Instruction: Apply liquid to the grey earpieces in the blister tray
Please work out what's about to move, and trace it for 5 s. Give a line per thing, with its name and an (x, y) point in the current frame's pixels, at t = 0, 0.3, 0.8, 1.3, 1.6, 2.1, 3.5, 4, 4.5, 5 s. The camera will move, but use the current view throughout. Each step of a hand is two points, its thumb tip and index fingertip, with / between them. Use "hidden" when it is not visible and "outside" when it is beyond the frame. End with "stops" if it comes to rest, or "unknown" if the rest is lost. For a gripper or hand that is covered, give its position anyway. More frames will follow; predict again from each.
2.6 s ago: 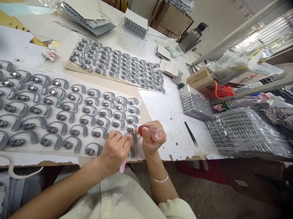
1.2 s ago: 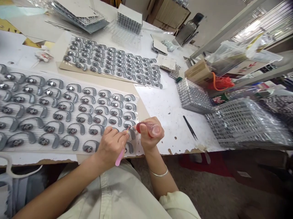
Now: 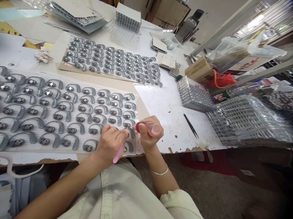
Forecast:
red squeeze bottle: (149, 129) (149, 129) (147, 129) (145, 129) (145, 129) (148, 129) (155, 103) (145, 108) stops
pink tweezers: (120, 150) (119, 147) (118, 146) (118, 145) (117, 143) (101, 146) (120, 136) (120, 139) stops
left hand: (125, 135)/(128, 136) (125, 134)/(128, 135) (123, 134)/(127, 135) (123, 134)/(127, 134) (123, 134)/(126, 133) (115, 131)/(116, 130) (126, 123)/(130, 124) (128, 123)/(126, 126) stops
right hand: (139, 123)/(141, 125) (140, 123)/(141, 125) (138, 124)/(140, 125) (136, 124)/(138, 125) (136, 125)/(137, 126) (139, 124)/(140, 126) (152, 98)/(148, 104) (135, 107)/(138, 110) stops

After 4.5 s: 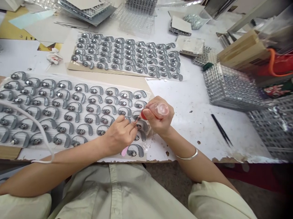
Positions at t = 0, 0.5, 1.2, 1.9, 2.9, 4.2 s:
red squeeze bottle: (156, 111) (157, 111) (163, 113) (158, 113) (159, 115) (157, 116)
pink tweezers: (127, 145) (127, 145) (127, 145) (127, 144) (127, 140) (124, 129)
left hand: (137, 128)/(135, 131) (137, 127)/(135, 131) (137, 129)/(136, 131) (137, 128)/(135, 131) (134, 128)/(133, 131) (131, 124)/(134, 125)

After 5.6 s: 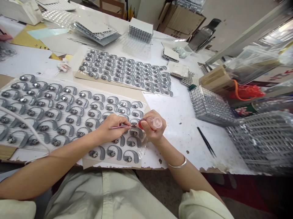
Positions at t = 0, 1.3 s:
red squeeze bottle: (152, 123) (175, 106)
pink tweezers: (120, 127) (90, 103)
left hand: (128, 128)/(130, 128) (107, 99)/(108, 99)
right hand: (142, 121)/(144, 123) (190, 97)/(177, 103)

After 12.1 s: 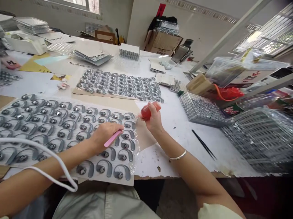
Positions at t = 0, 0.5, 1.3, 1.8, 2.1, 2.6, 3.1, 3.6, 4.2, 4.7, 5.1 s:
red squeeze bottle: (149, 111) (150, 114) (143, 118) (140, 119) (140, 119) (140, 120) (141, 120) (141, 119) (141, 119) (142, 120) (144, 120)
pink tweezers: (114, 137) (119, 141) (119, 144) stops
left hand: (123, 132)/(125, 130) (125, 130)/(128, 131) (126, 130)/(126, 133) (125, 131)/(124, 136) (126, 130)/(124, 136) (126, 130)/(125, 135) (125, 130)/(124, 135) (125, 129)/(125, 135) stops
right hand: (150, 102)/(150, 108) (147, 110)/(147, 115) (135, 116)/(137, 116) (132, 117)/(135, 121) (132, 118)/(136, 122) (132, 118)/(135, 122) (132, 118)/(135, 120) (133, 117)/(134, 121) (133, 117)/(136, 121) (134, 118)/(137, 119) (135, 118)/(137, 118)

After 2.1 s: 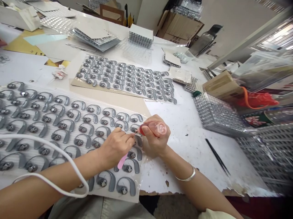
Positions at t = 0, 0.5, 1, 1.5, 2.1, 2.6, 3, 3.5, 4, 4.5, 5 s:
pink tweezers: (124, 157) (124, 156) (123, 157) (123, 156) (123, 156) (123, 155) (123, 156) (123, 155) (123, 153) (122, 150) (121, 148)
left hand: (134, 139)/(130, 145) (134, 138)/(132, 144) (132, 138)/(131, 144) (133, 138)/(132, 144) (132, 139)/(132, 143) (133, 138)/(131, 143) (133, 139)/(133, 142) (133, 138)/(133, 142) (132, 139)/(133, 141) stops

